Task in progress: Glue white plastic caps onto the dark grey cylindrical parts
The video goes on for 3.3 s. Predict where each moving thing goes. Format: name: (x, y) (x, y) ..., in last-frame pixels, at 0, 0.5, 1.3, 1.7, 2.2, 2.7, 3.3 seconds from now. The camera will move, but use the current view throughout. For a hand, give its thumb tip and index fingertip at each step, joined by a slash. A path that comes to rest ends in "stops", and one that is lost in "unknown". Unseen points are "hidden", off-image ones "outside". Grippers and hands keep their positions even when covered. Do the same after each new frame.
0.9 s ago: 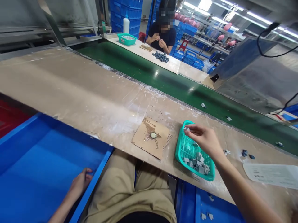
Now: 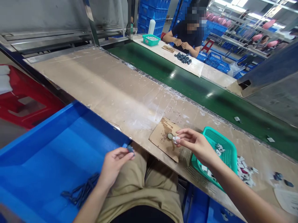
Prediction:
white plastic cap: (176, 140) (183, 167) (222, 104) (237, 110) stops
dark grey cylindrical part: (130, 150) (172, 165) (219, 104) (237, 111) stops
white plastic cap: hidden hidden hidden hidden hidden (190, 132) (172, 135)
dark grey cylindrical part: hidden hidden hidden hidden hidden (106, 163) (145, 153)
left hand: (132, 153)/(131, 152) (160, 166)/(170, 162) unknown
right hand: (176, 140)/(176, 135) (182, 169)/(183, 156) (210, 107)/(214, 105) (224, 123)/(223, 122) (220, 153)/(215, 150) (191, 134)/(189, 130) (173, 138)/(173, 136)

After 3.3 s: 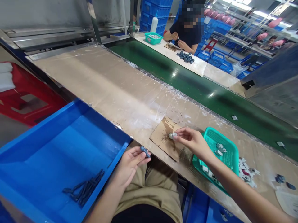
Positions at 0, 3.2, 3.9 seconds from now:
white plastic cap: (173, 135) (296, 138) (296, 138)
dark grey cylindrical part: (145, 152) (295, 138) (295, 138)
white plastic cap: hidden (223, 135) (169, 134)
dark grey cylindrical part: hidden (107, 158) (143, 152)
left hand: (147, 153)/(145, 151) (102, 160)/(101, 157) (144, 153)/(144, 152)
right hand: (174, 138)/(174, 135) (209, 138)/(208, 132) (173, 135)/(173, 128)

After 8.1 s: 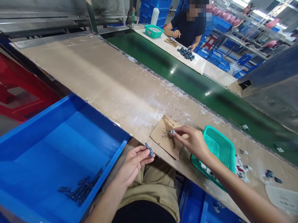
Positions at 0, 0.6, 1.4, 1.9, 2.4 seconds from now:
white plastic cap: (172, 133) (181, 153) (220, 99) (284, 129) (284, 129)
dark grey cylindrical part: (149, 149) (172, 152) (218, 100) (283, 129) (283, 129)
left hand: (150, 151)/(150, 150) (170, 152)/(167, 150) unknown
right hand: (174, 134)/(173, 132) (178, 155)/(176, 149) (217, 100)/(218, 101) (211, 160)/(205, 152) (208, 148)/(205, 145)

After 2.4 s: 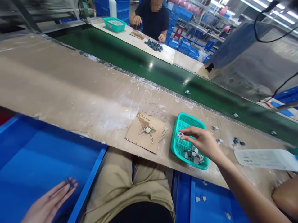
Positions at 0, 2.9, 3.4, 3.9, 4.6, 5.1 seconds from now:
white plastic cap: (180, 134) (196, 103) stops
dark grey cylindrical part: (70, 182) (195, 104) stops
white plastic cap: hidden hidden hidden (182, 134) (143, 133) (146, 145)
dark grey cylindrical part: hidden hidden hidden hidden (117, 157) (136, 148)
right hand: (180, 137)/(178, 135) (189, 154)/(181, 152) (185, 150)/(179, 150) (183, 136)/(181, 132) (147, 132)/(145, 131) (148, 148)/(149, 142)

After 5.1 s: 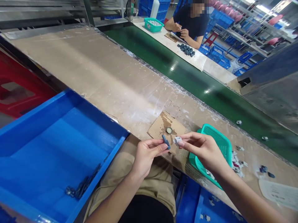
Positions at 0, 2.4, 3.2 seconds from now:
white plastic cap: (178, 141) (273, 140) (273, 140)
dark grey cylindrical part: (166, 142) (271, 139) (271, 139)
white plastic cap: hidden (175, 128) (184, 144)
dark grey cylindrical part: hidden (97, 155) (167, 143)
left hand: (169, 145)/(165, 142) (94, 155)/(97, 148) (172, 146)/(167, 143)
right hand: (178, 145)/(177, 139) (174, 129)/(170, 127) (184, 147)/(183, 140)

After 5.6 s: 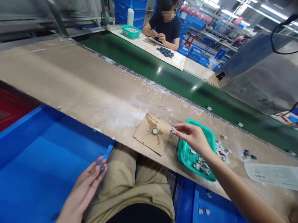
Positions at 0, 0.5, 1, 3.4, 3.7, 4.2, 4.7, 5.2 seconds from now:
white plastic cap: (173, 129) (153, 131) (155, 149) (195, 106) stops
dark grey cylindrical part: (101, 165) (123, 155) (141, 155) (197, 105) stops
white plastic cap: hidden hidden hidden (176, 130) (156, 130) (157, 131) (154, 154) (151, 160)
dark grey cylindrical part: hidden hidden hidden (82, 179) (104, 173) (129, 158) (140, 154) (147, 156)
left hand: (101, 167)/(101, 158) (127, 157)/(128, 151) (141, 158)/(144, 159) (84, 176)/(80, 175) (104, 172)/(105, 164) (130, 160)/(127, 158) (138, 159)/(140, 158) (141, 170)/(147, 166)
right hand: (173, 132)/(172, 126) (154, 133)/(154, 131) (157, 148)/(157, 149) (176, 132)/(173, 131) (156, 132)/(154, 130) (156, 132)/(157, 132) (153, 154)/(157, 157) (149, 163)/(153, 161)

